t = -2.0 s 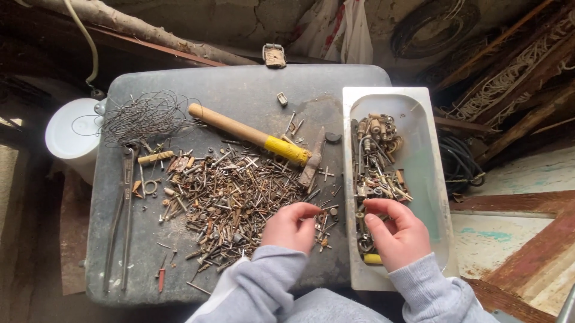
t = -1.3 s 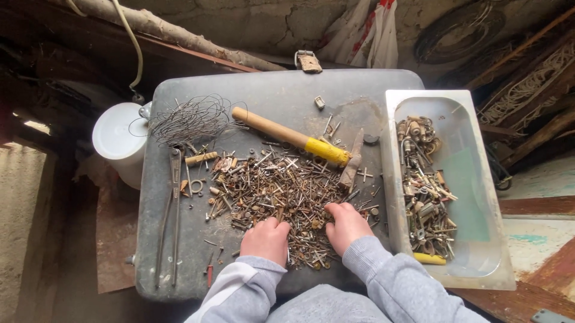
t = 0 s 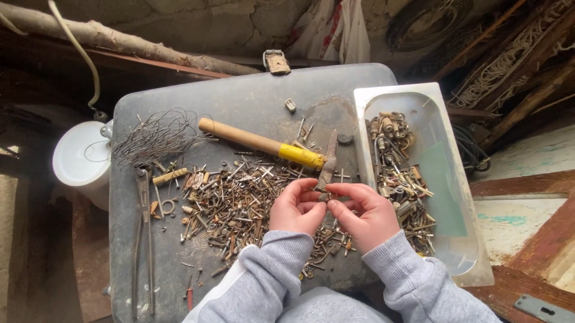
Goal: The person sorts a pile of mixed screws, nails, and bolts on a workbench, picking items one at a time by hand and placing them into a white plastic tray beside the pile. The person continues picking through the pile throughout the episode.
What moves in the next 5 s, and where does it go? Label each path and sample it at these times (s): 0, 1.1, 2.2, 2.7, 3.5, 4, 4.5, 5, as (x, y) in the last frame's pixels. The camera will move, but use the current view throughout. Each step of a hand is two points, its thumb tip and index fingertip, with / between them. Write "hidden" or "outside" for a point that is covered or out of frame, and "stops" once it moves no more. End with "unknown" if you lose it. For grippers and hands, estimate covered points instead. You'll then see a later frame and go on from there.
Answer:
small dark metal fitting: (322, 191) (405, 115) hidden hidden hidden hidden hidden hidden
small silver metal fasteners: hidden hidden hidden hidden hidden (307, 259) (296, 269) (281, 261)
left hand: (324, 205)/(317, 181) (408, 114)/(396, 113) (357, 152)/(363, 140) (260, 244)/(271, 231) (274, 265)/(275, 266) (278, 259)/(284, 254) (290, 271)/(295, 265) (279, 267)/(281, 260)
right hand: (333, 202)/(331, 185) (403, 123)/(406, 118) (392, 145)/(391, 139) (302, 245)/(300, 237) (315, 273)/(317, 265) (311, 265)/(313, 260) (301, 275)/(299, 274) (307, 269)/(311, 258)

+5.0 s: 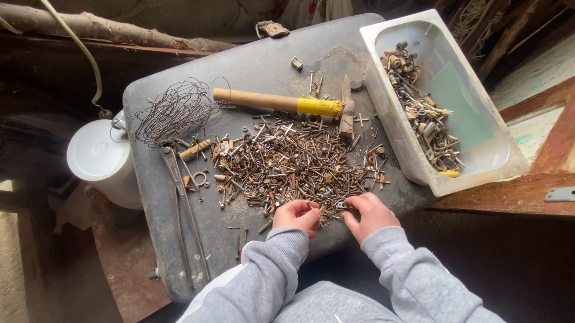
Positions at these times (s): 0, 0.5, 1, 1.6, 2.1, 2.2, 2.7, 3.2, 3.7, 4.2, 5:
small silver metal fasteners: (320, 208) (324, 206) (331, 208) (335, 203) (376, 179) (398, 170) (430, 149) (430, 164) hidden hidden hidden
left hand: (320, 213)/(319, 208) (326, 211)/(326, 206) (335, 216)/(336, 212) (340, 213)/(340, 208) (377, 183)/(376, 180) (398, 176)/(396, 174) (432, 150)/(438, 162) (429, 163)/(432, 159) (430, 166)/(435, 164) (329, 196)/(332, 186) (310, 205)/(311, 205)
right hand: (345, 214)/(346, 204) (342, 214)/(344, 206) (350, 207)/(350, 201) (354, 206)/(359, 201) (380, 189)/(386, 187) (401, 179)/(407, 178) (434, 158)/(437, 158) (429, 174)/(421, 169) (443, 173)/(430, 165) (431, 155)/(425, 151) (351, 212)/(347, 210)

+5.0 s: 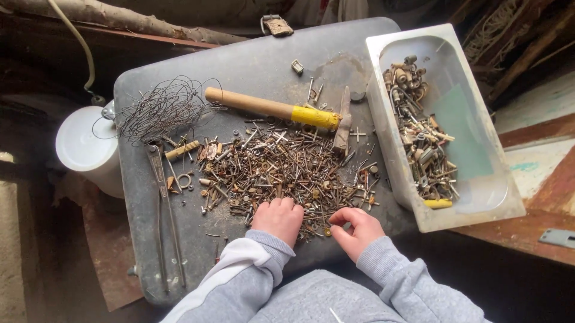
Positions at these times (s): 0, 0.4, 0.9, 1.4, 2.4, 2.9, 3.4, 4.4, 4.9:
bunch of rusty flat metal pieces: hidden hidden (273, 210) (284, 206) (282, 205) (288, 212) (282, 213) (275, 214) (291, 208)
left hand: (295, 215)/(296, 215) (277, 212)/(280, 212) (272, 220)/(277, 213) (290, 218)/(293, 212) (286, 213)/(287, 212) (291, 222)/(294, 214) (283, 223)/(287, 214) (274, 223)/(278, 213) (294, 215)/(294, 207)
right hand: (334, 229)/(331, 226) (322, 226)/(320, 222) (310, 210)/(306, 202) (301, 202)/(303, 197) (313, 211)/(320, 212) (294, 218)/(299, 211) (313, 212)/(316, 206) (296, 214)/(298, 219) (295, 217)/(298, 213)

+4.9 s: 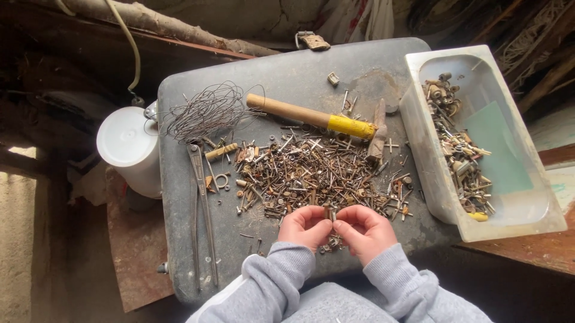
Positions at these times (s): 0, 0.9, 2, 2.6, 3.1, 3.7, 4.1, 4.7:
bunch of rusty flat metal pieces: (331, 214) (459, 182) hidden hidden hidden hidden hidden hidden
bunch of small screws and bolts: hidden hidden hidden hidden hidden hidden (287, 211) (303, 211)
left hand: (333, 222)/(333, 214) (466, 189)/(470, 188) (446, 202)/(452, 193) (300, 233)/(290, 210) (293, 226)/(293, 220) (279, 220)/(277, 214) (293, 220)/(285, 209) (302, 219)/(296, 208)
right hand: (335, 224)/(337, 220) (461, 193)/(456, 186) (463, 176)/(452, 170) (388, 202)/(379, 192) (331, 224)/(323, 217) (300, 221)/(298, 216) (317, 218)/(314, 212) (313, 223)/(313, 214)

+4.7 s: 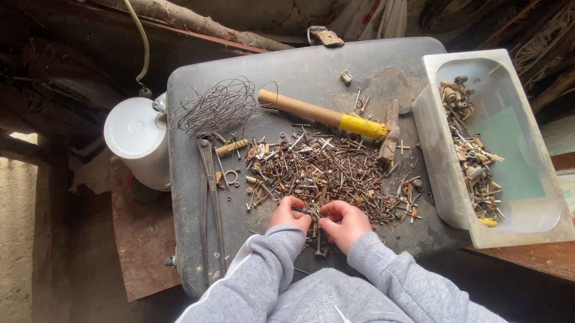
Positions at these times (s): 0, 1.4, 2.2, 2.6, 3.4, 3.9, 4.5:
bunch of small screws and bolts: (311, 212) (296, 210) (299, 204) (285, 204) (282, 210) (283, 210) (285, 205)
left hand: (310, 220)/(304, 208) (293, 218)/(297, 211) (306, 208)/(303, 205) (284, 207)/(287, 205) (284, 215)/(285, 213) (284, 216)/(286, 214) (287, 211)/(288, 210)
right hand: (321, 224)/(321, 215) (318, 211)/(313, 204) (303, 218)/(303, 218) (329, 212)/(324, 205) (325, 218)/(319, 216) (355, 207)/(351, 202) (312, 213)/(314, 210)

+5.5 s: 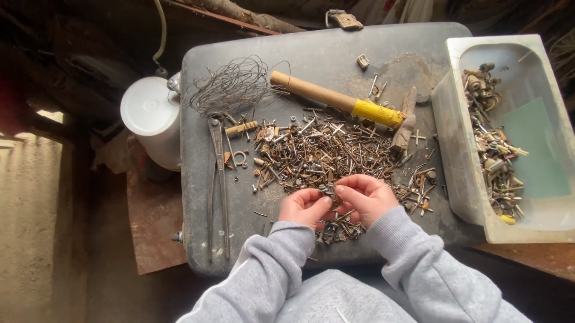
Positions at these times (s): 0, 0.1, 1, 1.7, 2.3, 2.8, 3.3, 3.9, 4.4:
left hand: (331, 199)/(328, 195) (340, 200)/(338, 197) (529, 195)/(520, 199) (525, 209)/(523, 209) (533, 206)/(527, 212) (510, 216)/(507, 211) (338, 204)/(337, 199) (339, 206)/(336, 195) (339, 185)/(342, 180)
right hand: (336, 190)/(336, 184) (345, 192)/(345, 186) outside/(574, 190) outside outside (530, 215)/(513, 202) (411, 213)/(397, 204) (358, 194)/(352, 188) (341, 193)/(334, 184)

